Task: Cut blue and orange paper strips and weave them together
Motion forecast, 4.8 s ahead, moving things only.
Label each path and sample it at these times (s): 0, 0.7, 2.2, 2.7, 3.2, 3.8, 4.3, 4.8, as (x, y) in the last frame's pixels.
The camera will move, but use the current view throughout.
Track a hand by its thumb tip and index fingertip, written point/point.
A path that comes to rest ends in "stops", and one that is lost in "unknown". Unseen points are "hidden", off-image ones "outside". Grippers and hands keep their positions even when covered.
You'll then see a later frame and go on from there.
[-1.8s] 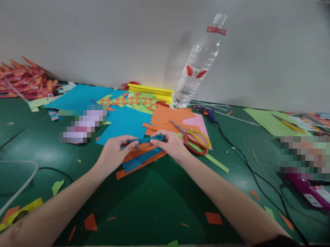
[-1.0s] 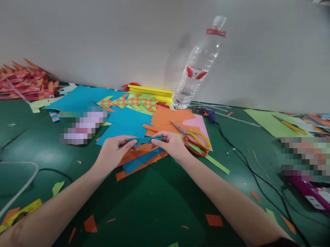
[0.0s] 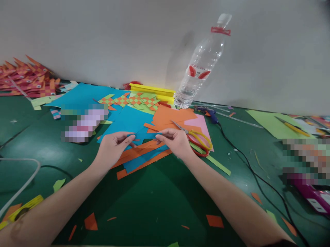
blue paper strip: (145, 137) (156, 127) stops
orange paper strip: (142, 147) (142, 147) (144, 136) (145, 149) (145, 150) (145, 143) stops
left hand: (136, 136)/(136, 137) (140, 149)/(140, 140) (136, 139)/(136, 137) (147, 147)/(145, 144) (145, 149)/(147, 145) (142, 145)/(141, 134) (141, 142)/(139, 137) (141, 141)/(138, 139)
right hand: (156, 136)/(156, 138) (165, 126)/(164, 131) (144, 147)/(144, 142) (159, 135)/(159, 134) (158, 143)/(153, 142) (152, 142)/(152, 142) (152, 140)/(154, 140) (152, 141)/(155, 140)

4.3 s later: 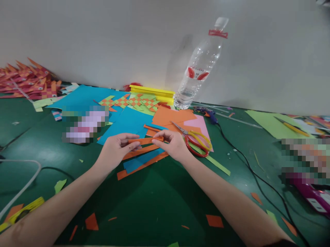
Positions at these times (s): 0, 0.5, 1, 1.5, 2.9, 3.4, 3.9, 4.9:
orange paper strip: (146, 141) (146, 141) (146, 142) (146, 139) (136, 137) (139, 135) stops
orange paper strip: (140, 152) (140, 152) (140, 152) (140, 152) (140, 152) (140, 152) (146, 140) (144, 148)
blue paper strip: (143, 160) (143, 160) (143, 160) (143, 160) (143, 160) (143, 160) (148, 155) hidden
left hand: (141, 142)/(139, 138) (141, 141)/(138, 140) (140, 141)/(138, 141) (137, 139)/(136, 139) (130, 138)/(130, 133) (143, 154)/(141, 147) (137, 144)/(137, 147) (146, 147)/(147, 146)
right hand: (152, 141)/(154, 140) (152, 141)/(155, 140) (152, 142)/(155, 140) (154, 140)/(155, 140) (168, 133)/(166, 131) (160, 138)/(159, 140) (162, 139)/(165, 146) (160, 138)/(157, 135)

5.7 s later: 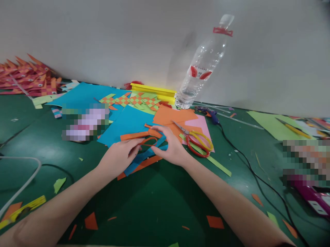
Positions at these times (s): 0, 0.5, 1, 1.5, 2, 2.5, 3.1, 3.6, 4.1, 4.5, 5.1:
orange paper strip: (149, 138) (146, 142) (147, 143) (147, 141) (146, 141) (147, 139) (148, 139) (148, 138) (140, 137) (144, 145) (144, 145)
left hand: (139, 146)/(144, 142) (141, 145)/(141, 141) (140, 143)/(140, 140) (140, 143)/(139, 140) (139, 141)/(138, 140) (138, 140)/(136, 139) (138, 139)/(137, 139) (137, 138)/(135, 138) (129, 136)/(130, 130) (144, 151)/(147, 148) (146, 153)/(146, 144)
right hand: (154, 146)/(152, 128) (152, 143)/(152, 144) (151, 143)/(154, 145) (152, 143)/(153, 139) (153, 142)/(154, 142) (156, 139)/(156, 139) (157, 139)/(157, 140) (158, 137)/(158, 139) (161, 133)/(161, 133) (154, 144)/(164, 143) (152, 142)/(159, 148)

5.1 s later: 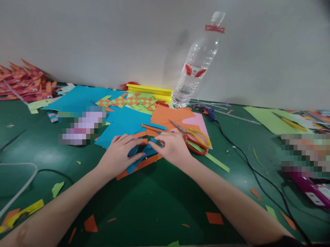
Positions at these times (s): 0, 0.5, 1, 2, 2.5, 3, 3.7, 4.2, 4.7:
blue paper strip: (144, 152) (148, 147) (142, 150) (144, 149) (141, 144) (143, 142) (143, 140) stops
left hand: (144, 153)/(144, 144) (144, 146)/(145, 143) (143, 149)/(142, 152) (143, 150)/(129, 159) (131, 134)/(138, 142) (141, 145)/(139, 143) (137, 142)/(137, 146) (137, 141)/(135, 144) (136, 141)/(135, 142)
right hand: (149, 142)/(157, 148) (158, 125)/(167, 142) (150, 133)/(154, 142) (142, 157)/(143, 147) (148, 143)/(148, 139) (150, 141)/(148, 138) (150, 142)/(150, 137) stops

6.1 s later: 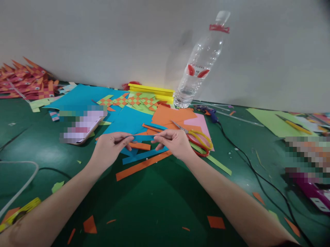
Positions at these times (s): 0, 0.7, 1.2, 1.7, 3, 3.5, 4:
blue paper strip: (155, 126) (155, 126) (156, 127) (163, 121) (169, 136) (167, 140) (156, 140)
blue paper strip: (143, 139) (141, 134) (142, 135) (141, 131) (152, 156) (151, 152) (142, 135)
left hand: (134, 137)/(134, 142) (130, 135)/(130, 139) (130, 136)/(130, 140) (129, 134)/(129, 136) (142, 149)/(141, 154) (140, 146)/(139, 150) (132, 135)/(131, 138)
right hand: (154, 138)/(154, 139) (166, 127)/(165, 129) (168, 132)/(164, 130) (175, 124)/(173, 119) (170, 124)/(169, 122) (167, 128)/(163, 128) (162, 133)/(155, 122)

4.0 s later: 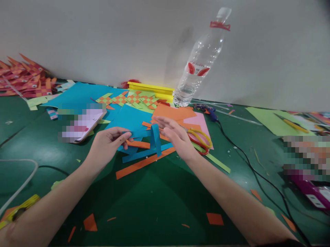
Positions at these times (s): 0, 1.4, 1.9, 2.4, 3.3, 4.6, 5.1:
blue paper strip: (156, 139) (155, 138) (180, 118) (171, 134) hidden hidden hidden
orange paper strip: (138, 144) (138, 144) (138, 144) (138, 144) (142, 133) (163, 139) (163, 138)
blue paper strip: (141, 134) (144, 141) (145, 134) (141, 129) (140, 126) (153, 155) (151, 153)
left hand: (131, 134)/(131, 137) (136, 140)/(135, 143) (132, 137)/(133, 138) (126, 132)/(127, 132) (124, 130)/(124, 129) (140, 146)/(140, 151) (139, 146)/(139, 149)
right hand: (162, 132)/(155, 120) (157, 133)/(165, 143) (189, 108)/(180, 123) (171, 118)/(167, 122) (163, 128)/(164, 127) (169, 122)/(165, 125) (169, 121)/(166, 124)

